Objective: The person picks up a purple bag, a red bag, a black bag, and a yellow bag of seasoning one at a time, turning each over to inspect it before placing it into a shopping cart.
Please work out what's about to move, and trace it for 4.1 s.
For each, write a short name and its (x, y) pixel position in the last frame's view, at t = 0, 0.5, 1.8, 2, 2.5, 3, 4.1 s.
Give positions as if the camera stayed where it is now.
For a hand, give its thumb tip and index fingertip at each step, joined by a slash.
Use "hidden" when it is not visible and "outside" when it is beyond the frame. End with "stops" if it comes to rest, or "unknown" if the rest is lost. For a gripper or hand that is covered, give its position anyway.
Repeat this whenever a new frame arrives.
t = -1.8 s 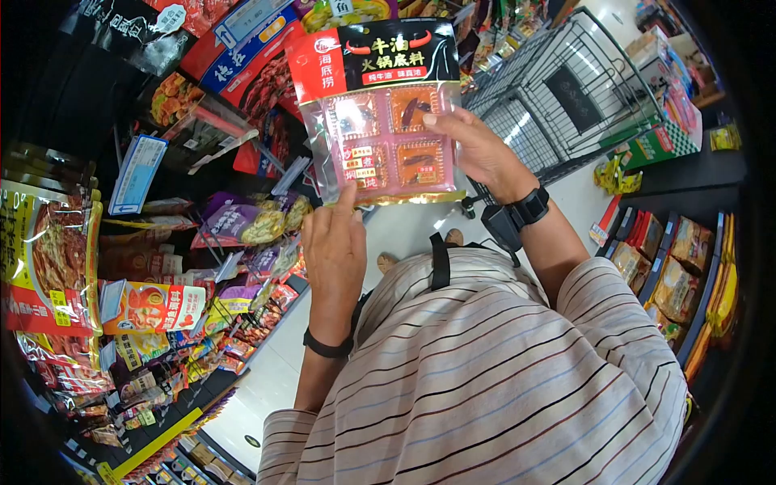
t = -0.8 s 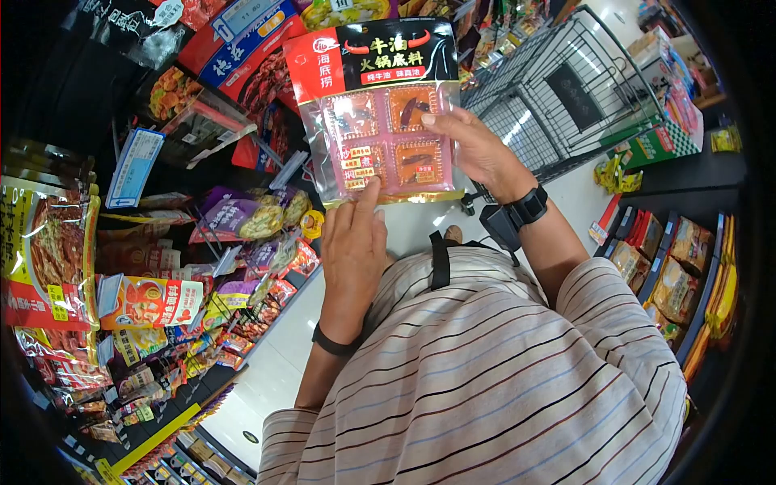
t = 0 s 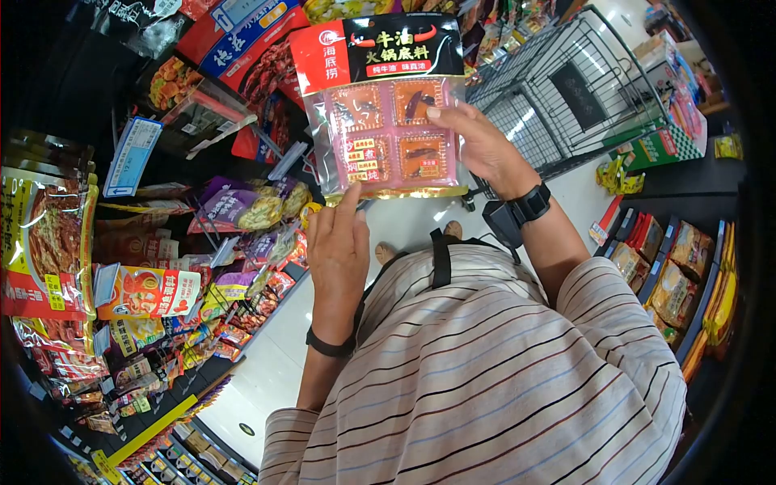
red and black hot pot base packet: (384, 107) (383, 108) (349, 72) (342, 89) (316, 128) (299, 149) (291, 148)
left hand: (359, 217)/(356, 188) (375, 217)/(373, 185) (367, 130)/(358, 99) (329, 138)/(339, 115) (276, 175)/(295, 154) (267, 198)/(284, 172) (282, 215)/(276, 189)
right hand: (432, 109)/(415, 103) (432, 113)/(414, 107) (394, 183)/(381, 114) (392, 184)/(378, 144) (401, 104)/(394, 83) (358, 143)/(340, 130) (336, 151)/(326, 135)

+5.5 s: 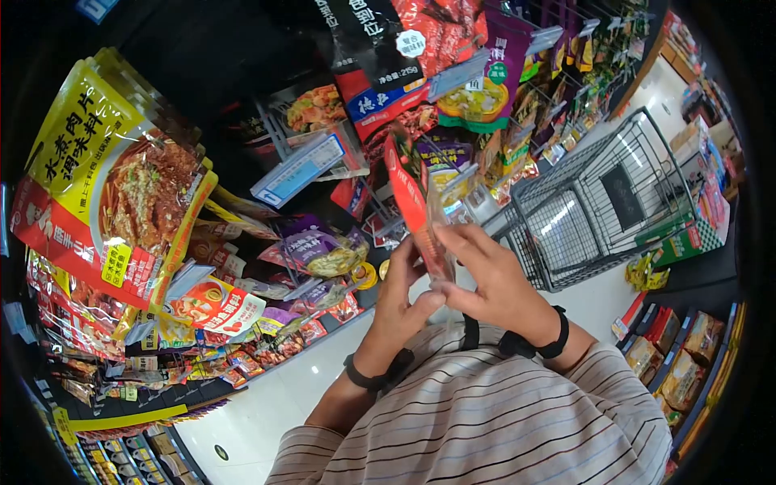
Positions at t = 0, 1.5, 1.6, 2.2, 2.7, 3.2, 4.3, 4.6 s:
red and black hot pot base packet: (418, 206) (330, 238) (333, 234) (334, 208) (324, 211) (320, 202) (302, 155) (308, 159)
left hand: (445, 291)/(419, 234) (313, 263)/(314, 271) (314, 263)/(315, 270) (310, 239)/(312, 245) (302, 243)/(304, 249) (298, 233)/(303, 245) (282, 183)/(286, 191) (290, 206)/(267, 199)
right hand: (441, 289)/(442, 228) (345, 188)/(335, 159) (351, 185)/(342, 164) (354, 168)/(334, 136) (345, 165)/(324, 132) (346, 173)/(322, 124) (442, 204)/(435, 165) (510, 232)/(508, 216)

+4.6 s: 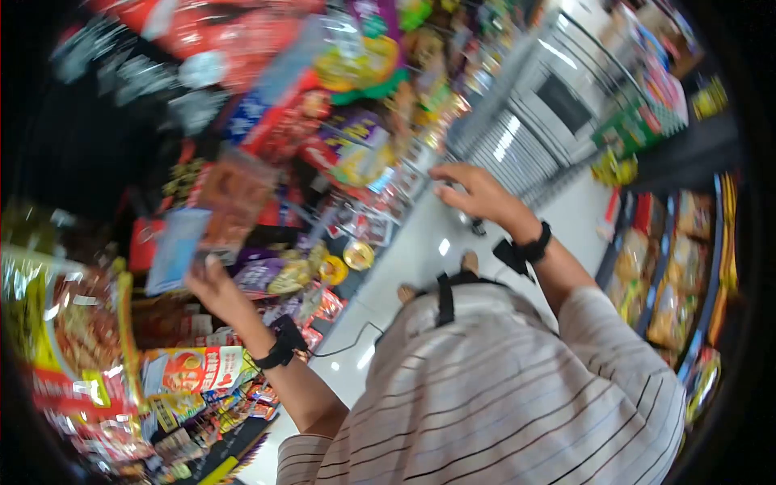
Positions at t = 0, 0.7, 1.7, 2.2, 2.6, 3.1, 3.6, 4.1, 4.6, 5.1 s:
red and black hot pot base packet: hidden (491, 172) (486, 174) (527, 153) (555, 113) (497, 160) (402, 184) (370, 189) (347, 202) (310, 236)
left hand: (212, 259)/(192, 258) (393, 232)/(383, 225) (428, 219)/(422, 216) (431, 210)/(426, 206) (455, 164)/(448, 154) (439, 173)/(424, 146) (341, 201)/(344, 196) (321, 225)/(317, 215) (395, 254)/(346, 223) (322, 271)/(332, 243)
right hand: (441, 192)/(435, 174) (504, 186)/(502, 184) (492, 185)/(494, 185) (530, 144)/(525, 148) (575, 101)/(573, 104) (526, 121)/(522, 126) (469, 74)/(422, 99) (411, 197)/(394, 182) (399, 247)/(380, 214) (392, 302)/(349, 269)

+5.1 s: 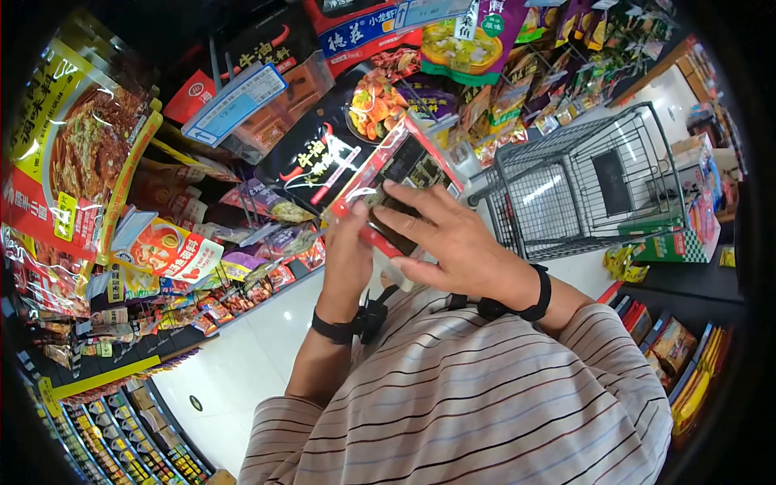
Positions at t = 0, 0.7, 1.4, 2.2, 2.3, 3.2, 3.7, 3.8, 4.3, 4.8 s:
red and black hot pot base packet: (361, 164) (355, 197) (350, 198) (337, 216) (344, 194) (352, 199) (314, 192) (305, 188) (295, 161) (280, 161)
left hand: (354, 202)/(373, 183) (309, 222)/(331, 199) (311, 230)/(331, 208) (354, 283)/(334, 226) (364, 288)/(339, 227) (291, 235)/(291, 212) (282, 229)/(280, 210) (273, 226)/(272, 210) (253, 206)/(251, 196) (242, 204)/(243, 197)
right hand: (407, 261)/(387, 210) (432, 222)/(419, 200) (429, 214)/(421, 192) (372, 299)/(358, 204) (378, 303)/(362, 197) (406, 198)/(391, 188) (377, 178)/(364, 174) (370, 172)/(356, 167) (347, 128)/(336, 116) (315, 86)/(322, 60)

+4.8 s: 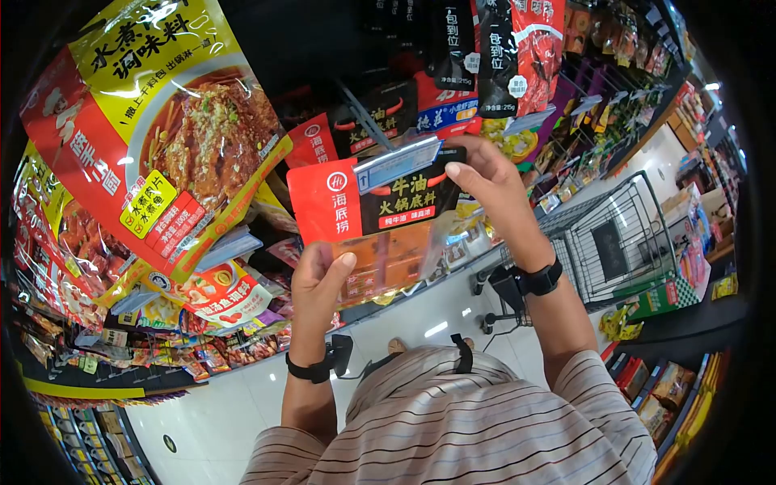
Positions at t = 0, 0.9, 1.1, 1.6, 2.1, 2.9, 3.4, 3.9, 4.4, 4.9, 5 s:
red and black hot pot base packet: (378, 221) (366, 204) (365, 204) (365, 201) (358, 171) stops
red and black hot pot base packet: hidden hidden hidden hidden hidden hidden hidden (529, 282) (533, 284) (578, 267) (593, 258)
left hand: (349, 254)/(344, 248) (341, 233)/(333, 240) (340, 231)/(332, 236) (340, 225)/(334, 225) (335, 197)/(333, 191) (348, 267)/(342, 249) (423, 291)/(422, 286) (504, 283)/(498, 278) (525, 291)/(518, 288) (530, 287)/(524, 281) (537, 286)/(532, 280)
right hand: (452, 166)/(447, 143) (421, 139)/(414, 131) (416, 137)/(412, 132) (413, 136)/(409, 129) (459, 166)/(457, 136) (472, 265)/(468, 255) (541, 261)/(537, 261) (532, 286)/(533, 289) (538, 292)/(536, 293) (584, 264)/(577, 269) (599, 256)/(592, 260)

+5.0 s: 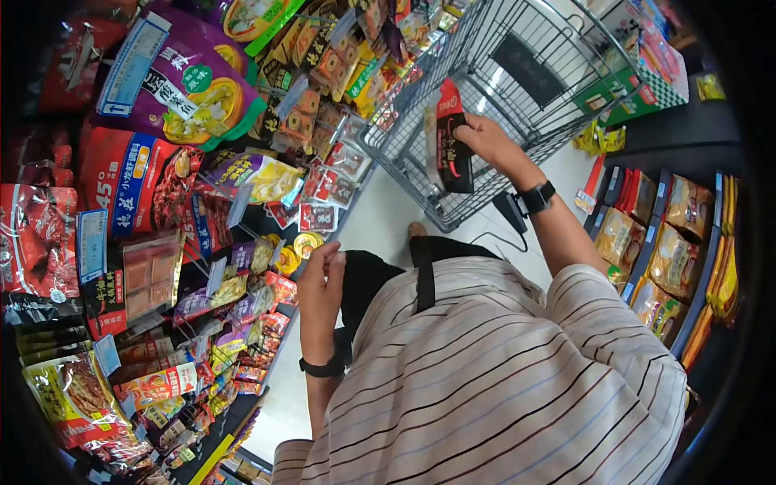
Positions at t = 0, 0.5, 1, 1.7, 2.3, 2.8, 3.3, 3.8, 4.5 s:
red and black hot pot base packet: (449, 137) (398, 169) (315, 209) (261, 241) (221, 303) (214, 338) (196, 360) (253, 328) (255, 345)
left hand: (340, 256)/(336, 246) (401, 261)/(355, 205) (332, 248)/(312, 229) (248, 282)/(249, 255) (227, 333)/(222, 307) (221, 360)/(216, 338) (231, 384)/(219, 369) (278, 372)/(241, 355) (252, 379)/(241, 356)
right hand: (457, 131)/(452, 139) (409, 141)/(397, 144) (332, 186)/(316, 197) (303, 211)/(296, 207) (251, 296)/(253, 286) (240, 337)/(245, 324) (237, 409)/(217, 354) (279, 322)/(265, 307) (277, 321)/(273, 318)

